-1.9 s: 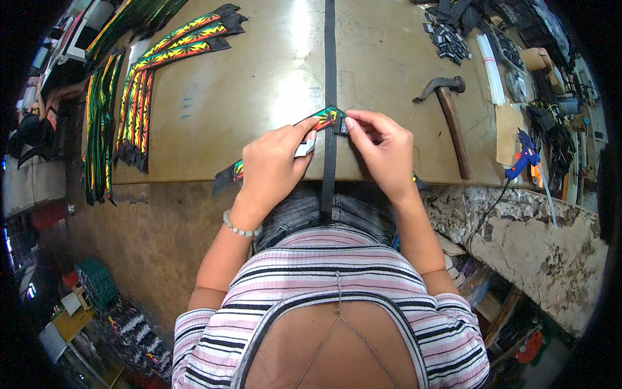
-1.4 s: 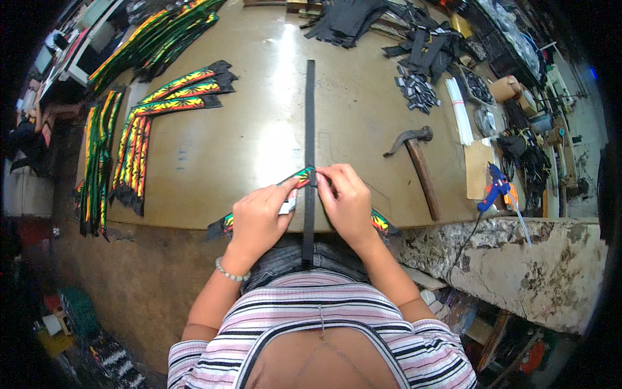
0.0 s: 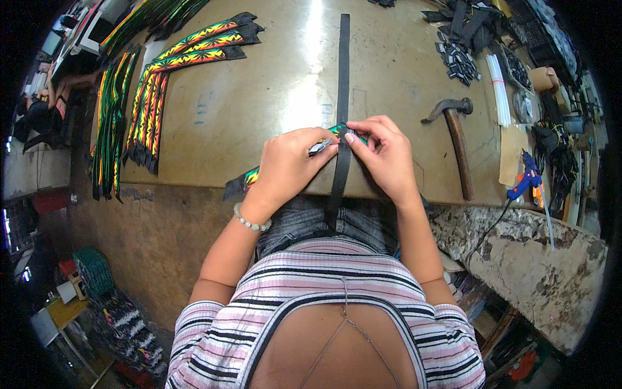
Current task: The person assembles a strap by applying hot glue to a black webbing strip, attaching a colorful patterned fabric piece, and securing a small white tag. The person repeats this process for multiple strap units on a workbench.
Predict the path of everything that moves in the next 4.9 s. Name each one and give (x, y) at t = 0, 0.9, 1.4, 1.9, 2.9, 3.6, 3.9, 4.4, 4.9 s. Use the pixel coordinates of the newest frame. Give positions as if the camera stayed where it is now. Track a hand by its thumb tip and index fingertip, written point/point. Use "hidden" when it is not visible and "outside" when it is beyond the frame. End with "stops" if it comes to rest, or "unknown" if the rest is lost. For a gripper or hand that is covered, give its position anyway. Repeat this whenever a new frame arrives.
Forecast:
hammer with wooden handle: (457, 138) (457, 138) (457, 138) (457, 138) (403, 129) (450, 121) stops
black webbing strip: (343, 122) (345, 99) (344, 98) (343, 96) (345, 93) (378, 109) (386, 100) (343, 133) (349, 152)
bunch of white tags: (321, 147) (328, 140) (326, 140) (327, 141) (312, 152) (338, 149) (324, 134) (323, 133) (339, 144)
left hand: (333, 148)/(329, 140) (345, 144)/(343, 126) (342, 140)/(342, 123) (340, 139)/(341, 122) (324, 151)/(315, 136) (352, 147)/(343, 133) (340, 137)/(330, 123) (331, 135)/(322, 119) (326, 147)/(347, 127)
right hand: (350, 139)/(351, 125) (348, 109)/(363, 110) (373, 154)/(355, 137) (376, 154)/(360, 131) (402, 147)/(414, 144) (365, 125)/(349, 119) (358, 120)/(345, 116) (355, 136)/(350, 99) (358, 159)/(352, 146)

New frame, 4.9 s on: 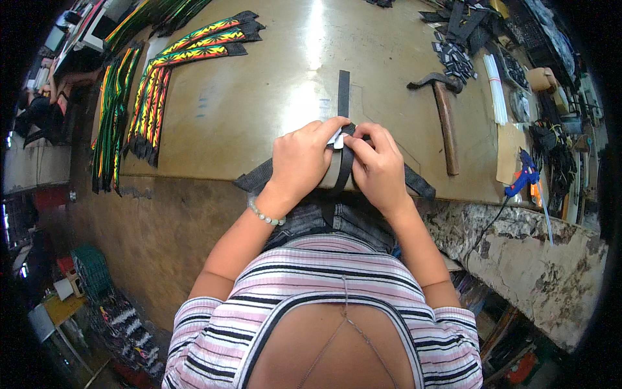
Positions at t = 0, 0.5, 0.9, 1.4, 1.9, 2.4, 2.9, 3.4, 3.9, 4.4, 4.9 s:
blue hot glue gun: (527, 171) (527, 171) (528, 174) (450, 112) (401, 104) (401, 153) (527, 174) stops
V-shaped colorful patterned strap: (347, 131) (348, 131) (344, 129) (346, 120) stops
bunch of white tags: (336, 139) (336, 136) (325, 137) (321, 144) (323, 140) (322, 138) (294, 130) (292, 118) (319, 131) (301, 133) (301, 141)
single white printed tag: hidden hidden hidden hidden hidden hidden hidden (326, 136) (351, 138) (349, 130) (373, 133)
left hand: (324, 142)/(344, 122) (322, 141)/(341, 121) (319, 140)/(335, 115) (316, 147)/(329, 126) (315, 142)/(331, 122) (323, 138)/(330, 121) (281, 90)/(298, 82) (268, 91)/(297, 71) (352, 134)/(352, 140) (316, 124)/(317, 113) (323, 142)/(326, 135)
right hand: (355, 154)/(349, 141) (356, 181)/(346, 174) (512, 172)/(515, 193) (448, 130)/(456, 111) (394, 116)/(409, 92) (402, 168)/(409, 142) (515, 175)/(516, 186) (330, 148)/(331, 137) (357, 138)/(351, 144) (378, 137)/(373, 129) (382, 149)/(387, 134)

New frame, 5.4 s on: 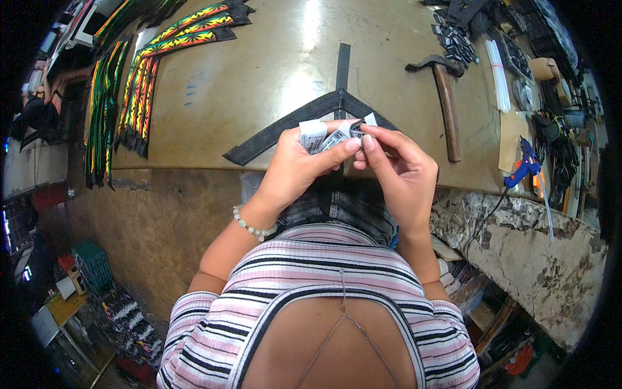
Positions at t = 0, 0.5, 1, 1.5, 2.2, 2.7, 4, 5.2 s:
hammer with wooden handle: (447, 100) (447, 100) (447, 100) (447, 100) (447, 100) (447, 100) (374, 116) (424, 59)
V-shaped colorful patterned strap: (341, 99) (341, 99) (341, 99) (341, 99) (344, 101) (347, 102) (340, 101) outside
black webbing strip: (340, 112) (340, 112) (340, 112) (340, 112) (336, 126) (352, 97) (343, 60) outside
bunch of white tags: (321, 137) (319, 139) (309, 121) (312, 100) (314, 102) (319, 104) (304, 86) (299, 140)
single white printed tag: (362, 128) (357, 140) (342, 120) (336, 103) (338, 101) (335, 103) (330, 103) outside
left hand: (352, 140)/(357, 128) (354, 141)/(352, 136) (334, 121)/(323, 120) (332, 103)/(315, 102) (330, 105)/(323, 99) (333, 106)/(329, 97) (312, 88)/(313, 71) (320, 132)/(318, 121)
right hand: (365, 144)/(360, 126) (367, 144)/(363, 130) (350, 121)/(348, 118) (343, 102)/(352, 106) (342, 184)/(339, 157) (361, 88)/(350, 81) (374, 133)/(385, 127) outside

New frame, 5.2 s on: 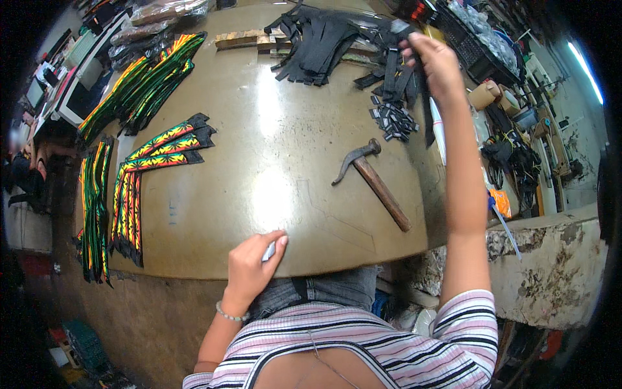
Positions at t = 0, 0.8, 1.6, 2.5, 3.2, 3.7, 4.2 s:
blue hot glue gun: (491, 202) (491, 202) (491, 202) (491, 202) (491, 202) (479, 174) (328, 185)
V-shaped colorful patterned strap: (410, 44) (395, 62) (395, 62) hidden hidden hidden hidden
bunch of white tags: (269, 251) (273, 246) (267, 246) (282, 268) (275, 268) (281, 278) (285, 280)
black webbing strip: hidden hidden (277, 176) (299, 177) (291, 183) stops
left hand: (285, 241)/(282, 232) (285, 237)/(282, 232) (289, 248)/(284, 251) (292, 266)/(288, 259) (289, 264)/(289, 251) (296, 276)/(291, 260) (297, 278)/(293, 263)
right hand: (414, 39)/(404, 40) (319, 57)/(324, 67) (278, 227)/(276, 233) (275, 144)/(289, 136) (421, 156)/(422, 153) (466, 169)/(474, 170) (329, 192)/(341, 178)

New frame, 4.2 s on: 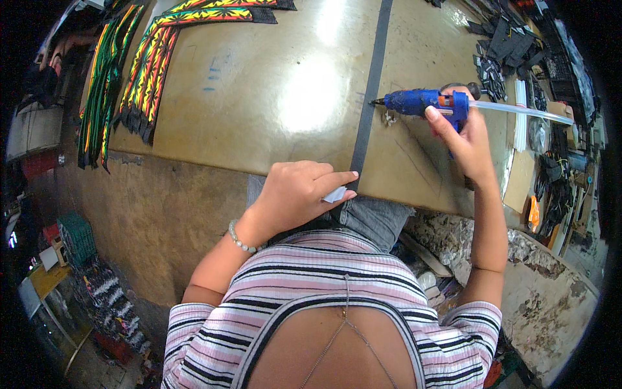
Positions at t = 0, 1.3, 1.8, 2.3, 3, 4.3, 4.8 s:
blue hot glue gun: (432, 104) (531, 194) (531, 197) (531, 197) (531, 197) (433, 88) (427, 129)
bunch of white tags: (335, 194) (138, 34) (233, 19) (336, 72) (347, 89) (346, 82) (345, 80)
V-shaped colorful patterned strap: (160, 21) (156, 23) (416, 70) (372, 90) stops
left hand: (350, 196)/(353, 177) (157, 28)/(142, 34) (307, 78)/(274, 67) (357, 92)/(335, 90) (363, 94)/(358, 89) (361, 90)/(353, 83) (361, 91)/(352, 83)
right hand: (427, 112)/(438, 104) (517, 200)/(508, 208) (484, 121)/(500, 81) (384, 102)/(389, 94) (374, 118)/(370, 93) (420, 87)/(437, 87) (413, 133)/(433, 124)

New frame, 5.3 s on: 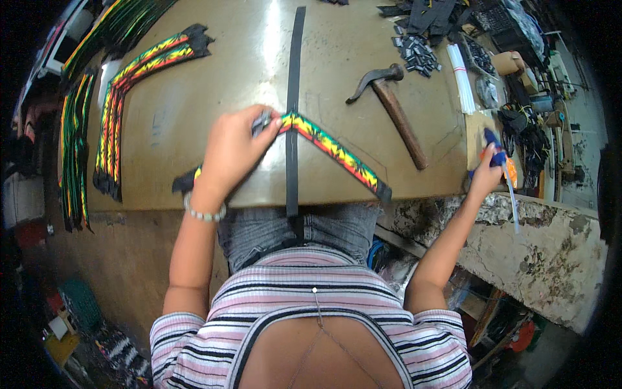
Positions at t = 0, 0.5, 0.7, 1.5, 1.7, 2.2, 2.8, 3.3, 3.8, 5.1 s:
hammer with wooden handle: (395, 109) (395, 109) (395, 109) (395, 109) (395, 109) (395, 109) (395, 109) (395, 109) (395, 109) (408, 92)
bunch of white tags: (260, 123) (266, 142) (266, 143) (262, 143) (265, 136) (271, 135) (276, 140) (275, 141) (283, 140) (263, 150)
black webbing strip: (293, 105) (293, 105) (293, 105) (293, 105) (293, 105) (296, 121) (295, 107) (294, 108) (296, 100) (296, 91)
V-shaped colorful patterned strap: (292, 121) (296, 133) (296, 134) (296, 132) (296, 131) (297, 132) (301, 136) (301, 137) (302, 132) (296, 135)
small black label: hidden hidden (433, 72) (302, 134) (291, 132) (290, 133) (291, 138) (291, 139) hidden (290, 134)
left hand: (278, 123)/(272, 119) (281, 138)/(278, 131) (282, 139)/(278, 132) (293, 143)/(285, 146) (287, 139)/(275, 141) (291, 139)/(278, 129) (290, 138)/(288, 126) (287, 142)/(286, 133) (297, 141)/(290, 123) (272, 147)/(268, 139)
right hand: (493, 137)/(486, 145) (429, 74)/(427, 65) (434, 73)/(433, 67) (308, 146)/(306, 134) (326, 145)/(322, 139) (316, 219)/(291, 206) (301, 121)/(301, 118) (303, 123)/(304, 122) (300, 118)/(309, 117) (409, 95)/(411, 105)

